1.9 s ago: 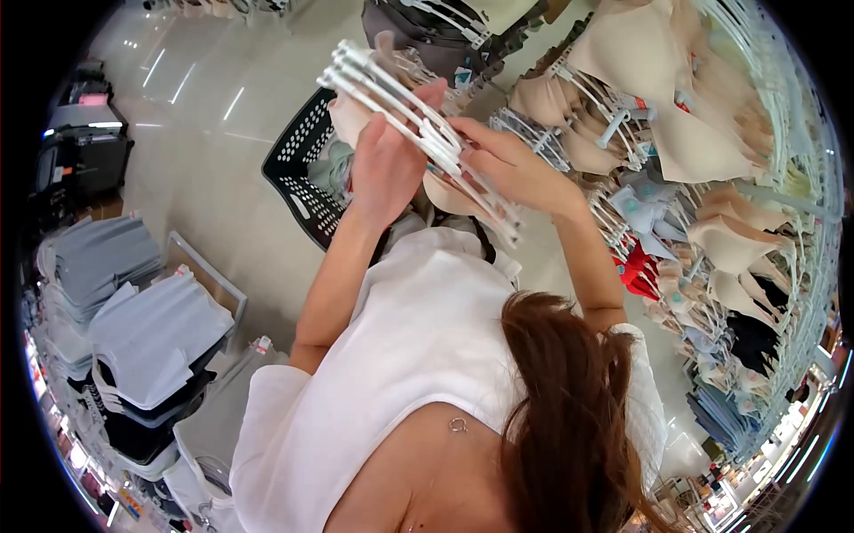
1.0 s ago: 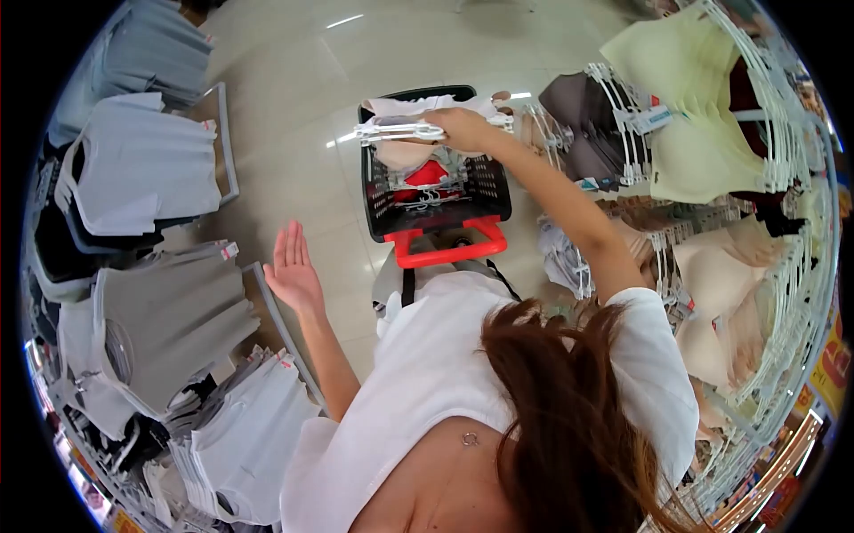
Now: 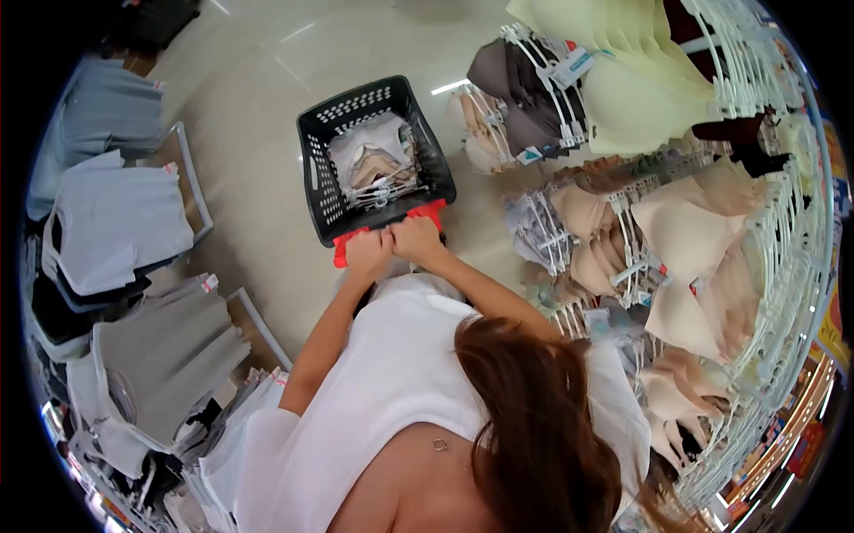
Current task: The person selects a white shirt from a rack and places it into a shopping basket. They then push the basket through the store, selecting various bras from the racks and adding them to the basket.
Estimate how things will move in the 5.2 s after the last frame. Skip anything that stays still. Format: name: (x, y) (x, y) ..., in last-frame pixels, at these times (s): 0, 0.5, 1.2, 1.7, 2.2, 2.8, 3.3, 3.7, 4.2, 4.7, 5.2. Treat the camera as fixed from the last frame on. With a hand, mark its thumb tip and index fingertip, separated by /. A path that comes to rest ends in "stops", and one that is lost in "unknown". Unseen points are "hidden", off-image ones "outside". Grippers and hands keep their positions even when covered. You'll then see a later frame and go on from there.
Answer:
black shopping basket with red handle: (375, 160) (363, 105) (393, 61) stops
pale yellow bra on hanger: (607, 64) (607, 64) (607, 64) (599, 66) (499, 7) outside (441, 38) (408, 24) (370, 17) (369, 13) (392, 16)
dark taupe bra on hanger: (514, 100) (514, 100) (514, 100) (514, 100) (514, 100) (514, 100) (496, 83) (425, 43) (385, 36) (391, 34) (409, 45)
peach beige bra on hanger: (474, 131) (474, 131) (474, 131) (474, 131) (474, 131) (474, 131) (474, 131) (474, 131) (474, 131) (476, 132) (462, 107)
left hand: (389, 229)/(382, 241) (350, 145)/(342, 157) (354, 61)/(343, 69) (363, 49)/(357, 54) outside outside outside/(470, 10) outside/(428, 4) outside outside outside
right hand: (387, 231)/(400, 237) (348, 151)/(360, 158) (579, 37)/(587, 25) (680, 27)/(694, 36) outside (560, 86)/(563, 95) (507, 61)/(512, 60) (470, 56)/(470, 54) (482, 139)/(499, 141) (464, 142)/(466, 152) (466, 91)/(464, 100)

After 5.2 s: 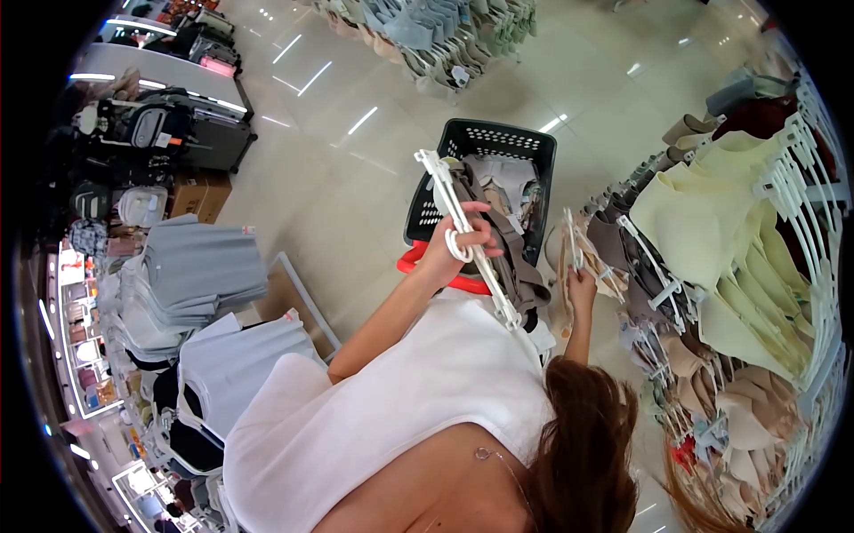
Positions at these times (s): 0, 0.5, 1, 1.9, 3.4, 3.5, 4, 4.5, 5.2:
black shopping basket with red handle: (487, 189) (487, 189) (487, 189) (483, 194) (560, 107) (571, 100) (614, 81) (660, 77) (697, 98)
pale yellow bra on hanger: (475, 240) (455, 213) (439, 214) hidden hidden hidden hidden hidden hidden
dark taupe bra on hanger: (502, 247) (483, 218) (469, 204) (609, 155) stops
peach beige bra on hanger: (567, 266) (505, 172) (497, 192) (726, 123) stops
left hand: (487, 234)/(487, 208) (479, 249)/(501, 202) (431, 216)/(454, 191) (398, 235)/(411, 234) (514, 87)/(511, 89) (524, 76)/(523, 78) (577, 42)/(576, 45) (643, 35)/(640, 38) (694, 65)/(690, 65)
right hand: (570, 269)/(569, 276) (509, 256)/(501, 220) (470, 203)/(480, 201) (438, 263)/(447, 270) (531, 92)/(534, 109) (543, 82)/(545, 97) (595, 50)/(593, 62) (656, 48)/(651, 56) (702, 78)/(698, 83)

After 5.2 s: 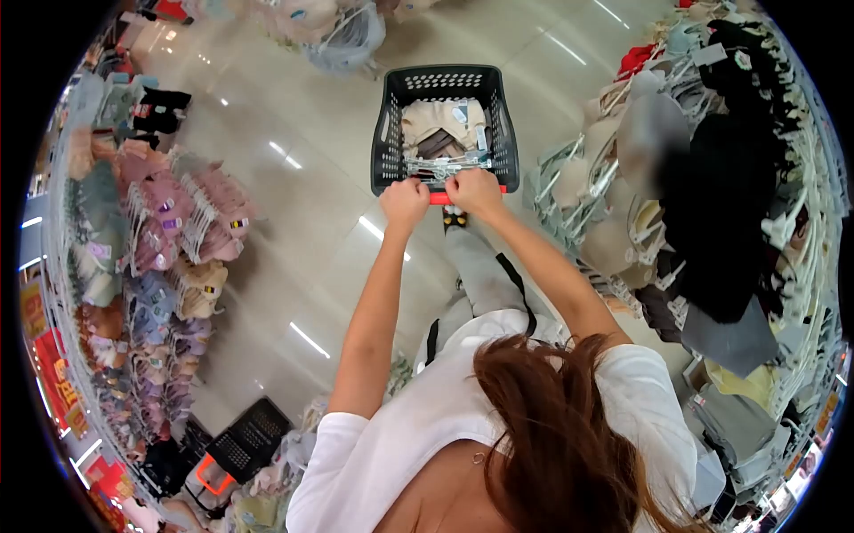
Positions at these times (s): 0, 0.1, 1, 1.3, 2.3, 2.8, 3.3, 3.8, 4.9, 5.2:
black shopping basket with red handle: (444, 132) (445, 117) (437, 43) (435, 42) stops
light blue bra on hanger: hidden hidden outside outside outside (392, 5) outside outside outside (485, 12)
light pink bra on hanger: (304, 20) (304, 20) (304, 20) (304, 20) (304, 20) (304, 20) outside outside outside (445, 12)
left hand: (419, 183)/(417, 187) (419, 161)/(417, 165) (401, 50)/(402, 57) outside outside outside outside outside outside outside
right hand: (450, 178)/(460, 185) (450, 155)/(460, 162) (430, 54)/(436, 64) (427, 54)/(432, 61) outside outside outside outside outside outside

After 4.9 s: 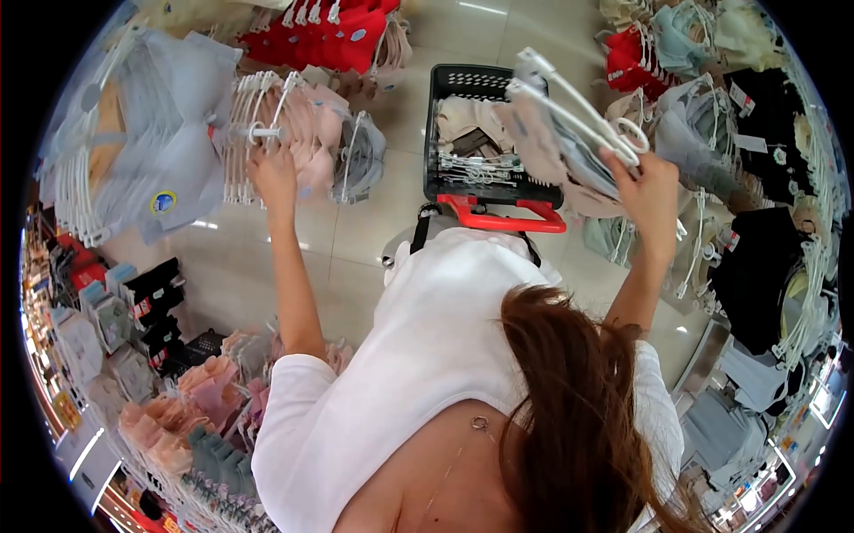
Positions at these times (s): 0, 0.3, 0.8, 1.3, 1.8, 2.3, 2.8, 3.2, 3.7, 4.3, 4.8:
black shopping basket with red handle: (488, 139) (488, 139) (488, 139) (488, 139) (488, 139) (488, 139) (488, 139) (488, 139) (488, 139) (501, 136) (514, 116)
light blue bra on hanger: (587, 153) (622, 172) (603, 176) (586, 123) (536, 135) (550, 141) (567, 179) (536, 189) (478, 88) (458, 131) (458, 131)
light pink bra on hanger: (560, 167) (592, 190) (577, 193) (563, 147) (526, 157) (555, 184) (550, 204) (538, 209) (526, 104) hidden hidden
light pink bra on hanger: (314, 137) (318, 132) (351, 135) (492, 220) (513, 215) (391, 113) (519, 213) (515, 219) (542, 91) outside outside
left hand: (282, 146)/(268, 141) (286, 141)/(278, 140) (309, 155)/(304, 160) (460, 177)/(443, 164) (445, 168)/(429, 158) (364, 102)/(357, 106) (576, 167)/(560, 164) (530, 176)/(526, 145) (375, 202)/(376, 192) (488, 218)/(483, 198) (498, 210)/(504, 202)
right hand: (603, 153)/(615, 144) (643, 163)/(654, 158) (619, 159)/(637, 150) (603, 113)/(620, 98) (594, 125)/(593, 100) (615, 177)/(617, 161) (596, 155)/(611, 133) (564, 160)/(580, 143) (525, 127)/(520, 117) (522, 209)/(527, 219) (529, 184)/(534, 197)

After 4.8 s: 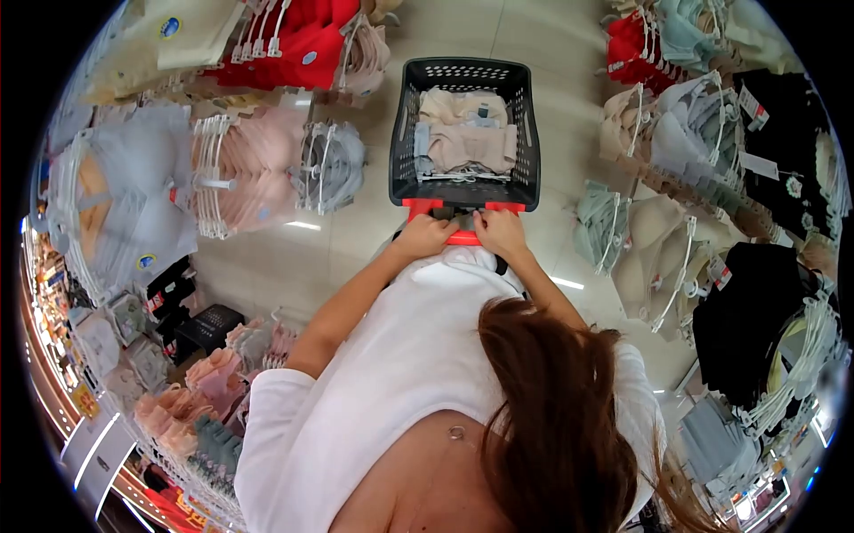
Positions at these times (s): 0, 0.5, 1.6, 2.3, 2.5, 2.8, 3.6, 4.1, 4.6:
black shopping basket with red handle: (466, 136) (469, 71) (478, 0) stops
cream bra on hanger: (180, 29) (180, 29) (180, 29) outside outside outside outside outside outside
red bra on hanger: (287, 64) (287, 64) (287, 64) (287, 64) (287, 64) (287, 64) (287, 64) (377, 22) outside
left hand: (446, 240)/(452, 231) (448, 138)/(454, 123) unknown
right hand: (477, 213)/(486, 225) (478, 114)/(487, 128) (499, 6)/(509, 19) outside unknown

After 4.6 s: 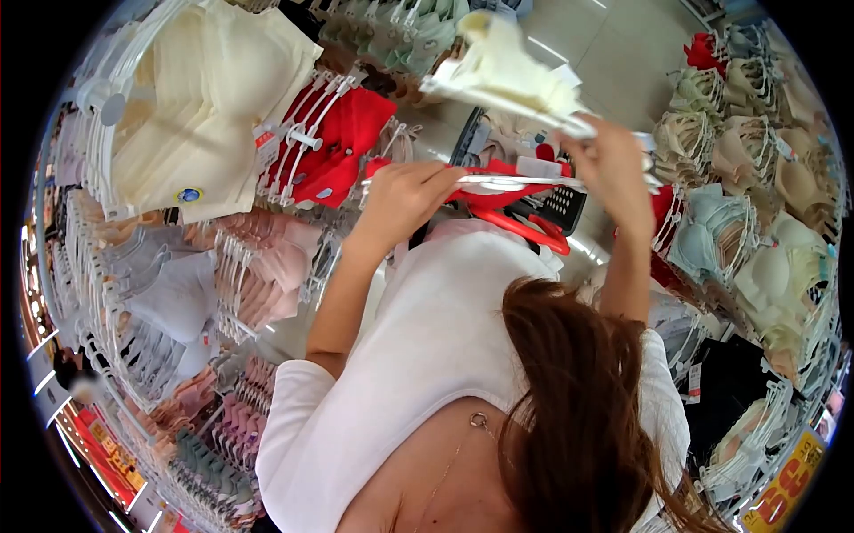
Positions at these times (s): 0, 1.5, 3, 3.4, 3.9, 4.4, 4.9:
black shopping basket with red handle: (522, 167) (522, 167) (522, 167) (522, 167) (533, 138) (535, 124) (560, 67)
cream bra on hanger: (523, 80) (514, 131) (558, 117) (529, 130) (535, 115) stops
red bra on hanger: (474, 184) (482, 127) (562, 145) (525, 142) (529, 131) (535, 120) (535, 120)
pale blush bra on hanger: (398, 144) (431, 159) (567, 109) (546, 109) (541, 101) stops
left hand: (453, 185)/(457, 173) (414, 160)/(414, 159) (461, 116)/(457, 78) (375, 268)/(353, 252) (373, 263)/(369, 256) (372, 220)/(373, 215) (399, 150)/(404, 144)
right hand: (561, 136)/(566, 128) (568, 183)/(576, 177) (576, 111)/(582, 98) (521, 181)/(520, 168) (532, 212)/(534, 214) (554, 190)/(553, 205) (586, 102)/(585, 118)

